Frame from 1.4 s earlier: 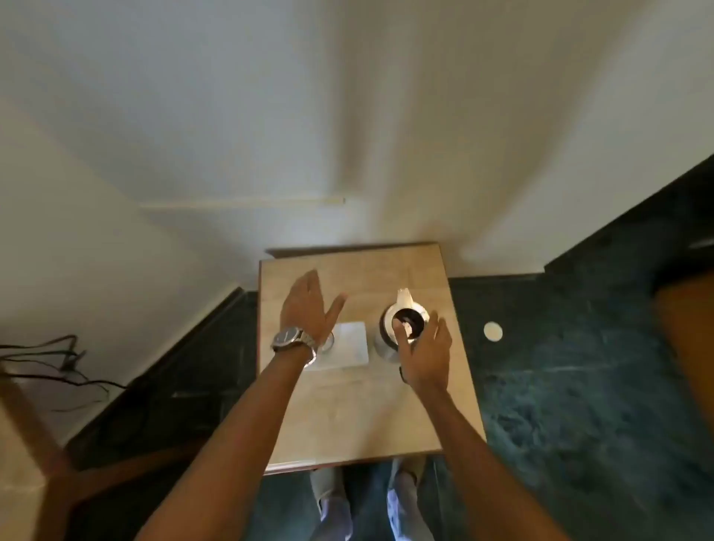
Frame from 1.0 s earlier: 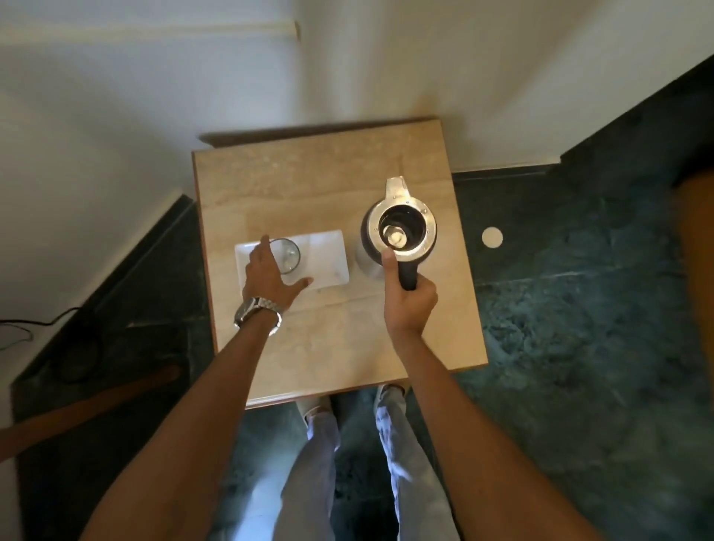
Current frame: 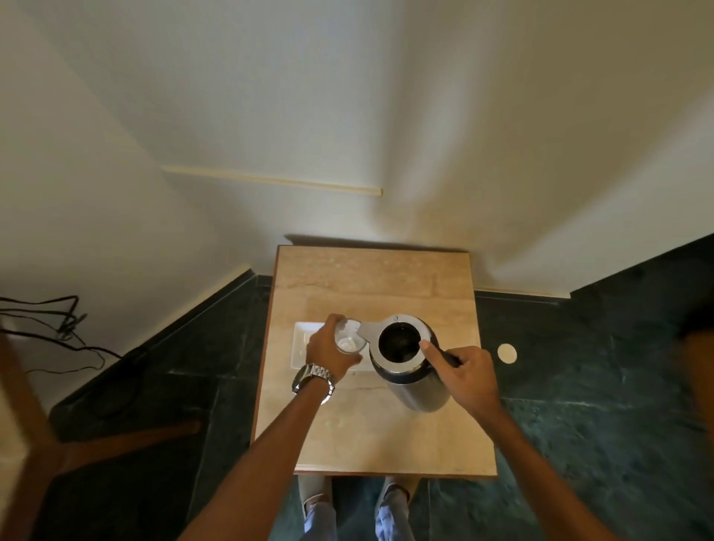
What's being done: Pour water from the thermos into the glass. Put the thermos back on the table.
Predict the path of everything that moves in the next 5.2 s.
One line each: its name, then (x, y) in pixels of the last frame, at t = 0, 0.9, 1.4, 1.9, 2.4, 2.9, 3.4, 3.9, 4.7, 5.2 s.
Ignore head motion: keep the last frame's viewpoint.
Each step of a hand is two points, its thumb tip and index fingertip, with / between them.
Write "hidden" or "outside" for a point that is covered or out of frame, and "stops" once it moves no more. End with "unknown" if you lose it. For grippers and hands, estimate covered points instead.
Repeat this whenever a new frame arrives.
steel thermos with black handle: (408, 363) (404, 352) (402, 351) (400, 348) (401, 350) (400, 348) (399, 347) (399, 346) (399, 343) (422, 339)
right hand: (426, 344)/(439, 377) (394, 330)/(432, 351) (382, 327)/(418, 341) (375, 323)/(411, 334) (372, 325)/(406, 333) (369, 323)/(402, 329) (368, 322)/(401, 330) (366, 321)/(397, 327) (391, 326)/(427, 346) (442, 329)/(445, 369)

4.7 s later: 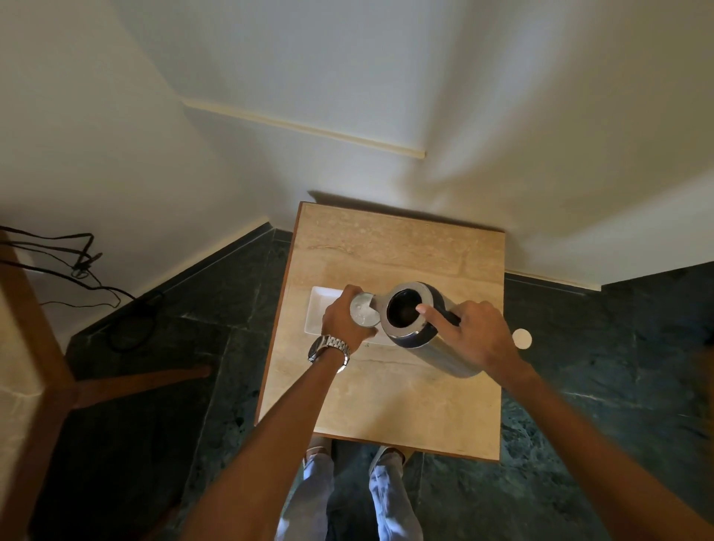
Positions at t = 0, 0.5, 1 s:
steel thermos with black handle: (428, 330) (449, 325) (452, 317)
left hand: (382, 329)/(364, 295) (394, 336)/(371, 305) (378, 333)/(353, 306)
right hand: (421, 311)/(459, 337) (474, 318)/(469, 359) (474, 325)/(455, 354)

